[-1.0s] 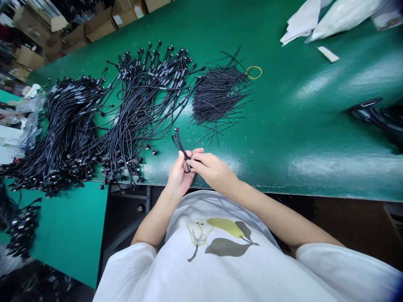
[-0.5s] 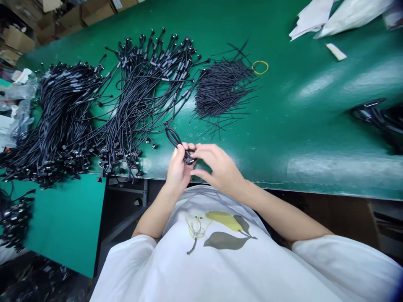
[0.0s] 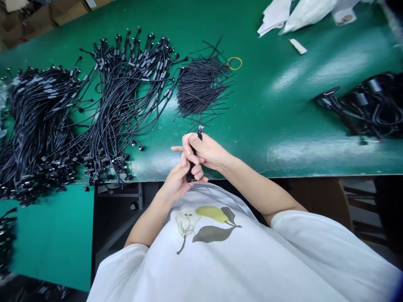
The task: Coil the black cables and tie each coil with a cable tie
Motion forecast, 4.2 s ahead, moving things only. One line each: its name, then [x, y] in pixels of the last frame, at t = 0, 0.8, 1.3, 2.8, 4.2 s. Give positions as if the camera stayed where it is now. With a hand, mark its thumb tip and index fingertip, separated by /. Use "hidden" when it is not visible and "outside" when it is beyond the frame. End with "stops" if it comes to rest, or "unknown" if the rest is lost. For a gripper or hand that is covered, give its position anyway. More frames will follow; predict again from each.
black cable: [193, 157] [191, 155] [190, 159] [188, 157] [188, 148]
left hand: [191, 162]/[197, 163] [194, 154]/[194, 164] [192, 158]/[190, 168] [189, 163]/[189, 165] [195, 175]/[208, 177]
right hand: [190, 135]/[187, 155] [194, 150]/[190, 140] [196, 158]/[196, 158] [187, 169]/[187, 167] [188, 146]/[195, 155]

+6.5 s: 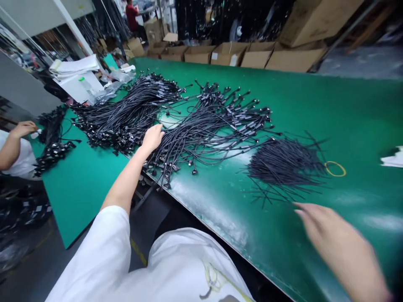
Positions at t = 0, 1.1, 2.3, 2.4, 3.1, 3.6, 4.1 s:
bunch of loose black cables: [198, 124] [202, 137] [206, 141] [208, 142] [208, 131] [214, 138] [220, 137]
left hand: [163, 132]/[162, 125] [178, 143]/[179, 141] [167, 150]/[166, 147] [158, 150]/[156, 149] [133, 139]/[136, 129] [182, 152]/[183, 158] [199, 124]/[200, 127]

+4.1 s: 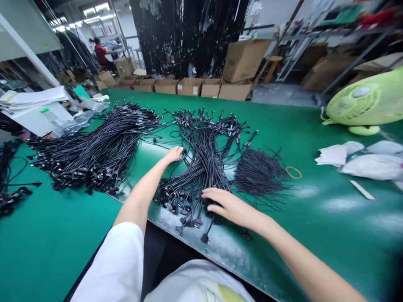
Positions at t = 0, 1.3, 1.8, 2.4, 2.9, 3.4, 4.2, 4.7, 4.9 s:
black cable: hidden [156, 168] [271, 207] [260, 192] [283, 239] [269, 238] [292, 268] [292, 263] [286, 253]
right hand: [207, 206]/[200, 197] [242, 168]/[241, 169] [341, 234]/[323, 223] [327, 246]/[310, 237] [311, 241]/[295, 226] [296, 231]/[277, 227] [315, 224]/[284, 229] [303, 219]/[278, 228] [305, 236]/[282, 229]

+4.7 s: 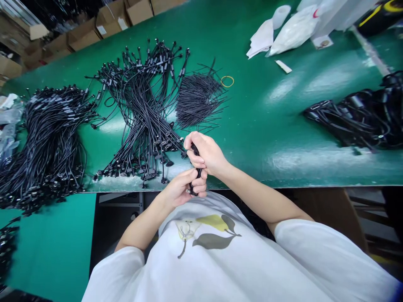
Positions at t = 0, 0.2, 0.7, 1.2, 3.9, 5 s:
black cable: [196, 166] [194, 161] [198, 163] [180, 143] [209, 181] [277, 127]
left hand: [201, 170]/[204, 177] [194, 167]/[194, 176] [197, 171]/[195, 177] [182, 153]/[184, 162] [190, 160]/[193, 171] [190, 155]/[191, 148]
right hand: [193, 129]/[187, 146] [194, 142]/[187, 145] [200, 170]/[203, 171] [224, 125]/[225, 127] [195, 165]/[201, 170] [287, 130]/[278, 129]

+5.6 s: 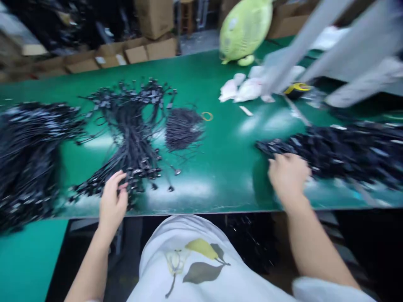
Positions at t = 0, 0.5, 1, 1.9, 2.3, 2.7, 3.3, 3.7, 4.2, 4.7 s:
black cable: [277, 159] [267, 164] stops
black cable: hidden [119, 173] [113, 165] outside [77, 130] [54, 121] [114, 155] [144, 182] [160, 187] [163, 190]
left hand: [123, 191]/[126, 176] [98, 224]/[110, 188] [111, 228]/[123, 221] outside [70, 231]/[89, 225] [38, 225]/[53, 239] [46, 217]/[59, 201] [107, 194]/[121, 194] [161, 193]/[167, 201] [148, 184]/[160, 190]
right hand: [269, 159]/[268, 158] [125, 158]/[116, 154] [59, 117]/[82, 121] [111, 104]/[125, 116] [115, 93]/[118, 104] [134, 104]/[140, 111] [173, 157]/[177, 159] [184, 147]/[185, 146] [163, 194]/[172, 196] [161, 169]/[166, 176]

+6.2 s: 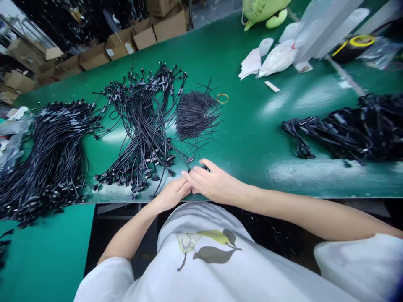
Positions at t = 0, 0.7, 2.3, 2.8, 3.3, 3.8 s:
black cable: [191, 174] [194, 176] [183, 176] [182, 179] [174, 173] [182, 164]
left hand: [192, 181]/[191, 191] [199, 184]/[196, 189] [188, 177]/[189, 164] [186, 182]/[193, 176] [169, 157]/[178, 163] [173, 179]/[186, 179]
right hand: [195, 185]/[185, 175] [202, 180]/[206, 183] [189, 184]/[181, 181] unknown

